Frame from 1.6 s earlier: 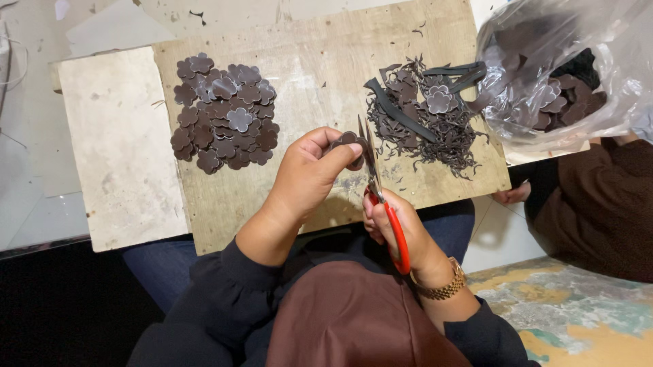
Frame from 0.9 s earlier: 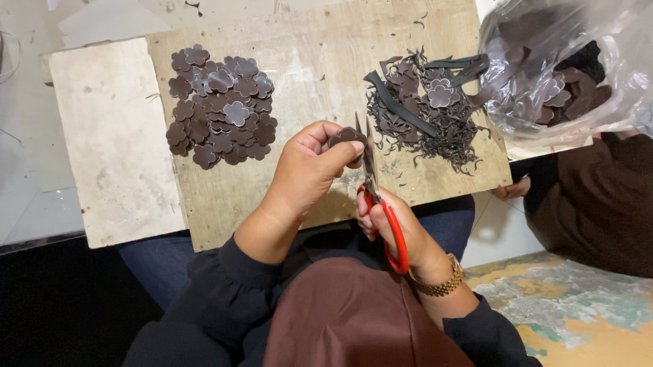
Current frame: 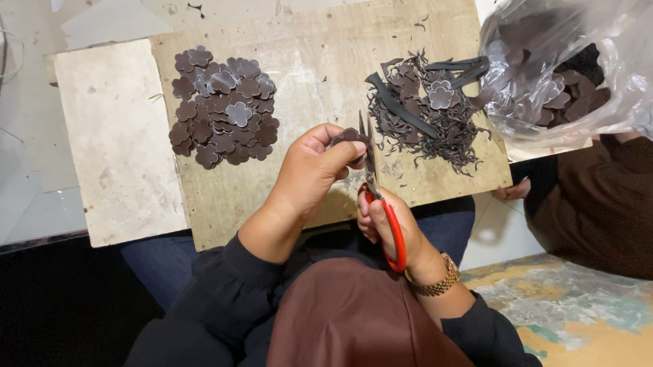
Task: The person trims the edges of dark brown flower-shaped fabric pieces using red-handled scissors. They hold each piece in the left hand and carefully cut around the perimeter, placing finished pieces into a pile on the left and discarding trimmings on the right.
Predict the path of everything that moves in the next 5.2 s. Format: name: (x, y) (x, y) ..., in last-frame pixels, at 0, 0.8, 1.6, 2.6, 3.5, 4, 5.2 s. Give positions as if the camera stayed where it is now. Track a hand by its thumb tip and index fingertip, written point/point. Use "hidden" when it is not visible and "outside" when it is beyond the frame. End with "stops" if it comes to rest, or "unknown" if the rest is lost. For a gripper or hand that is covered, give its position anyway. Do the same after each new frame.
brown flower-shaped fabric piece: (350, 146) (344, 138) (348, 141) (362, 136) (359, 137) (360, 136) (364, 146)
left hand: (357, 146)/(354, 144) (352, 139)/(348, 133) (356, 147)/(350, 138) (362, 146)/(362, 152) (355, 143)/(357, 152) (358, 143)/(358, 150) (362, 156)/(363, 160)

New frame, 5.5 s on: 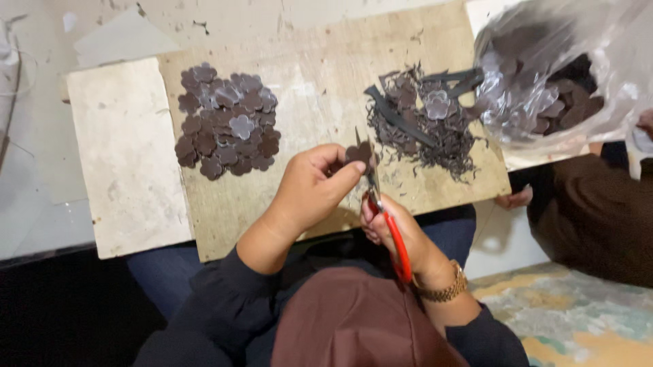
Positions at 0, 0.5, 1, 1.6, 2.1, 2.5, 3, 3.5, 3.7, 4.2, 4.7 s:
brown flower-shaped fabric piece: (359, 157) (365, 159) (365, 159) (365, 158) (369, 161) (367, 163) stops
right hand: (380, 219)/(369, 221) (388, 224)/(360, 214) (386, 220)/(365, 220) (386, 221)/(359, 207) (393, 222)/(359, 198) (395, 223)/(362, 203) (393, 226)/(357, 198) (397, 224)/(358, 207) (398, 226)/(357, 203) (387, 221)/(361, 210) (383, 216)/(367, 217)

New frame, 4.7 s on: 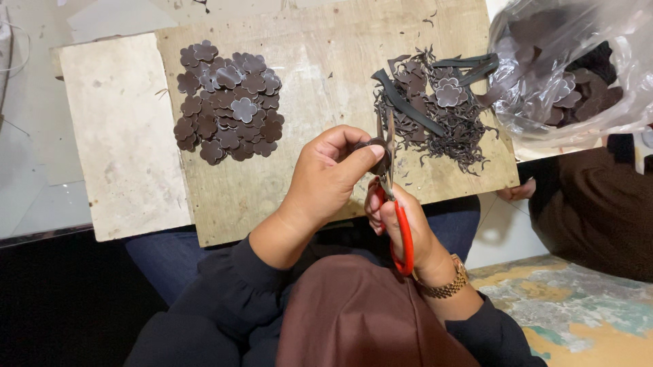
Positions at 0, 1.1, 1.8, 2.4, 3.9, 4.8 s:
brown flower-shaped fabric piece: (373, 155) (360, 153) (358, 149) stops
left hand: (376, 151)/(375, 150) (362, 148)/(364, 150) (359, 145)/(361, 148) (361, 149)/(361, 151) (361, 151)/(358, 152) (363, 154)/(354, 132)
right hand: (389, 206)/(372, 207) (385, 207)/(376, 217) (378, 203)/(380, 222) (379, 206)/(375, 216) (383, 207)/(377, 217) (382, 210)/(372, 215)

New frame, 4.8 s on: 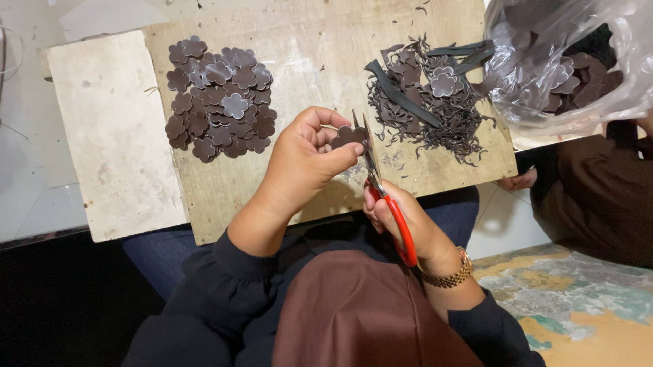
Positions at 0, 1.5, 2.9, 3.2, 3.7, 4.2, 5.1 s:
brown flower-shaped fabric piece: (350, 142) (348, 148) (363, 154) (365, 154) (368, 155) (369, 154) (357, 147)
left hand: (357, 147)/(348, 126) (352, 153)/(335, 130) (362, 154)/(358, 149) (362, 152)/(360, 150) (365, 153)/(364, 149) (367, 152)/(360, 153) (356, 142)/(349, 143)
right hand: (377, 203)/(368, 209) (383, 208)/(375, 216) (389, 204)/(368, 209) (392, 204)/(372, 211) (389, 200)/(371, 206) stops

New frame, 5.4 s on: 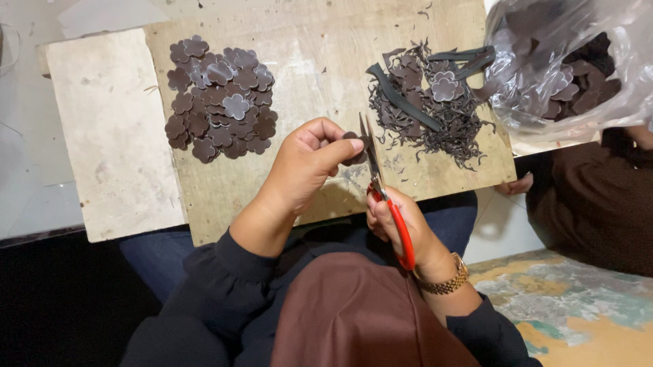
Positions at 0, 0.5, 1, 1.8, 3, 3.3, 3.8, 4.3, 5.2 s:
red-handled scissors: (377, 187) (376, 186) (375, 188) (418, 165) (452, 171) (482, 159) (471, 159) (465, 158) (461, 160)
brown flower-shaped fabric piece: (353, 148) (353, 149) (346, 145) (344, 134) hidden hidden hidden hidden hidden
dark green fabric strip: (404, 104) (404, 104) (404, 104) (404, 104) (404, 104) (404, 104) (416, 132) (439, 128) (467, 116)
left hand: (355, 142)/(346, 142) (358, 147)/(348, 147) (351, 143)/(343, 141) (333, 131)/(341, 122) (376, 192)/(349, 132) (400, 165)/(375, 108) (402, 148)/(384, 131) (408, 109)/(402, 82) (407, 75)/(406, 67)
right hand: (381, 204)/(373, 215) (383, 203)/(372, 214) (379, 205)/(373, 217) (417, 179)/(402, 184) (440, 173)/(425, 178) (475, 151)/(457, 159) (456, 150)/(442, 162) (444, 153)/(438, 162) (438, 154)/(435, 163)

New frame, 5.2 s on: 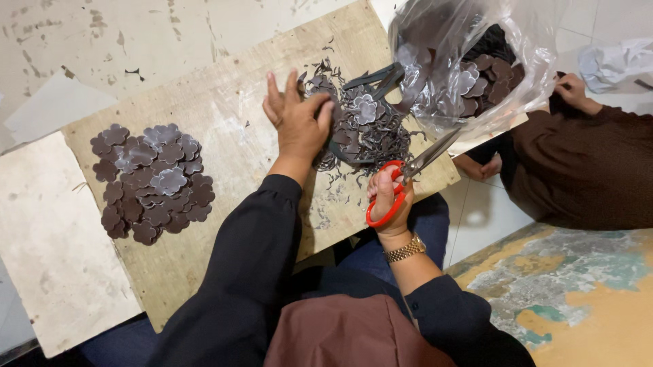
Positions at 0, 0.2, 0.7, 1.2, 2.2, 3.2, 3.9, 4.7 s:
red-handled scissors: (407, 171) (406, 171) (405, 170) (404, 170) (404, 172) (378, 128) (337, 201) (319, 221)
brown rounded fabric piece: (322, 98) (333, 119) (332, 125) (332, 136) (333, 158) (293, 147) (268, 165) (282, 170)
left hand: (334, 104)/(330, 97) (342, 122)/(335, 120) (338, 118)/(333, 106) (321, 98)/(306, 92) (324, 147)/(325, 150) (278, 153)/(279, 141) (259, 176)/(254, 168) (278, 184)/(269, 187)
right hand: (384, 171)/(384, 179) (384, 172)/(384, 180) (381, 173)/(382, 179) (379, 172)/(382, 176) (379, 172)/(382, 175) (337, 165)/(344, 157) (305, 234)/(315, 200) (310, 261)/(297, 218)

